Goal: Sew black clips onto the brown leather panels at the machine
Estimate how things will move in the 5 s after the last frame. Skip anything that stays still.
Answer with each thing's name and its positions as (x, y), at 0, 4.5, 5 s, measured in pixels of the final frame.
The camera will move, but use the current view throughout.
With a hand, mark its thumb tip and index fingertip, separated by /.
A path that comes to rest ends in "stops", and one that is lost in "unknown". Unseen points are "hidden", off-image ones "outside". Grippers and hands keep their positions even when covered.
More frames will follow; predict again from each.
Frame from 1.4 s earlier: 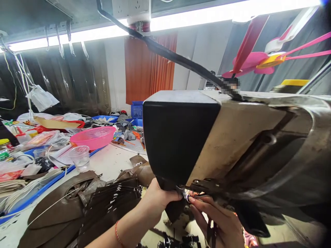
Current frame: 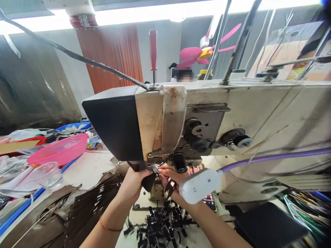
brown leather panel: (146, 178) (97, 181) (70, 184)
red-handled thread snips: (169, 189) hidden (122, 151)
left hand: (155, 170)/(154, 162) (99, 170)/(98, 157) (68, 175)/(78, 168)
right hand: (161, 175)/(157, 172) (107, 164)/(108, 168) (118, 155)/(123, 151)

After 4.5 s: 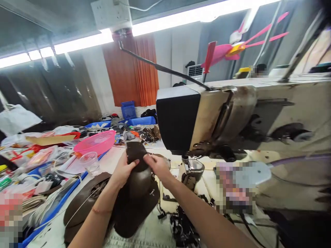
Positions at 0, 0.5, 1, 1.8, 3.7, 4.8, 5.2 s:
brown leather panel: (139, 169) (116, 169) hidden hidden hidden hidden hidden
stack of brown leather panels: hidden (144, 158) (121, 174) (115, 171) (125, 147) (129, 152) (130, 155)
red-handled thread snips: hidden (151, 147) (143, 152) (121, 163) (142, 148) (189, 206) (215, 213)
left hand: (142, 160)/(137, 150) (114, 162)/(120, 158) (117, 167)/(124, 162) (120, 168)/(119, 162) (128, 144)/(125, 141) unknown
right hand: (147, 155)/(145, 160) (148, 151)/(151, 147) (152, 154)/(156, 152) (123, 164)/(116, 157) (134, 150)/(136, 150) (180, 201)/(179, 206) (204, 208)/(198, 206)

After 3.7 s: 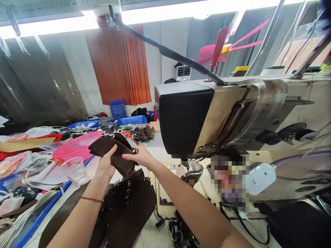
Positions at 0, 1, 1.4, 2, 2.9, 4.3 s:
stack of brown leather panels: (115, 150) (119, 155) stops
red-handled thread snips: (134, 151) (189, 212) (213, 213) (200, 216) (219, 225) outside
black clip with metal ring: hidden hidden hidden (187, 206) (194, 216) outside
right hand: (126, 153)/(128, 153) (179, 207)/(178, 213) (202, 209)/(196, 208) (200, 214)/(189, 207) (198, 222)/(192, 210) outside

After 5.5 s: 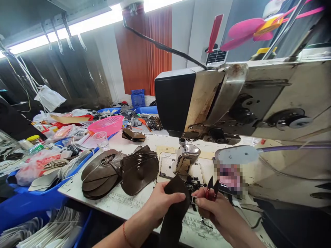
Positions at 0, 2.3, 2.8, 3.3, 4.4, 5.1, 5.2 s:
brown leather panel: (175, 210) (180, 158) (179, 158) (179, 157) (177, 165) (174, 184) (173, 185)
red-handled thread snips: (212, 191) hidden (202, 167) (202, 166) hidden (202, 180) (201, 180)
black clip with metal ring: (194, 200) hidden (188, 149) (188, 149) (188, 155) (184, 173) (184, 173)
left hand: (189, 197)/(183, 195) (188, 145)/(186, 143) (187, 147)/(185, 144) (189, 144)/(188, 142) (184, 155)/(182, 150) (179, 172)/(178, 165) (179, 172)/(178, 165)

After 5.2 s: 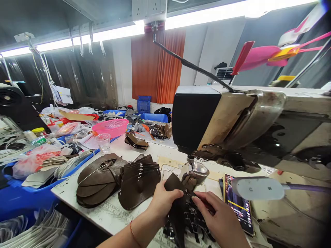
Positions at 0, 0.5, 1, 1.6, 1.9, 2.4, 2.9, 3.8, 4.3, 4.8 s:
brown leather panel: (177, 207) (177, 208) (178, 217) (163, 208) (164, 205) (169, 202) (168, 202) (163, 200) (158, 198) (162, 199)
red-handled thread snips: (208, 207) (208, 205) (200, 205) (205, 224) (208, 227) (202, 242) (205, 231) (199, 225) (216, 223) (214, 220)
black clip with metal ring: hidden hidden hidden hidden (200, 220) (188, 217) (186, 218) (185, 232) (193, 218) (192, 219)
left hand: (185, 194)/(183, 184) (186, 194)/(184, 187) (184, 204)/(183, 191) (169, 216)/(176, 211) (171, 227)/(176, 210) (189, 219)/(182, 212) (189, 221)/(184, 217) (178, 204)/(179, 204) (179, 213)/(176, 205) (183, 218)/(178, 203)
right hand: (194, 198)/(193, 196) (194, 197)/(194, 198) (192, 200)/(193, 201) (204, 223)/(196, 219) (210, 230)/(199, 220) (199, 235)/(189, 224) (187, 223)/(188, 218) (188, 225)/(189, 231) (195, 217)/(194, 220) (193, 216)/(194, 221)

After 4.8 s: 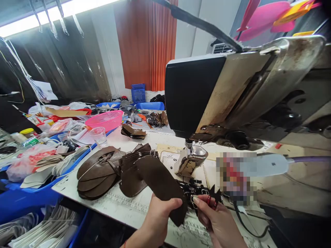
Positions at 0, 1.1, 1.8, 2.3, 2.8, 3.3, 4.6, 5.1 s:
brown leather panel: (162, 185) (165, 169) (179, 144) (183, 147) (182, 147) (184, 147) (176, 211) (166, 132)
red-handled thread snips: (214, 198) (203, 187) (207, 167) (205, 169) (203, 171) (201, 170) (205, 208) hidden
black clip with metal ring: (193, 199) (187, 183) (194, 148) (194, 150) (194, 149) (194, 149) (184, 193) hidden
left hand: (183, 201)/(178, 186) (184, 183)/(181, 175) (193, 149)/(193, 142) (196, 147)/(194, 141) (194, 147)/(195, 142) (198, 144)/(195, 138) (178, 210)/(186, 211) (170, 128)/(170, 129)
right hand: (193, 196)/(195, 201) (188, 186)/(187, 180) (207, 161)/(195, 152) (202, 157)/(196, 150) (204, 158)/(197, 152) (202, 160)/(196, 151) (191, 198)/(190, 195) unknown

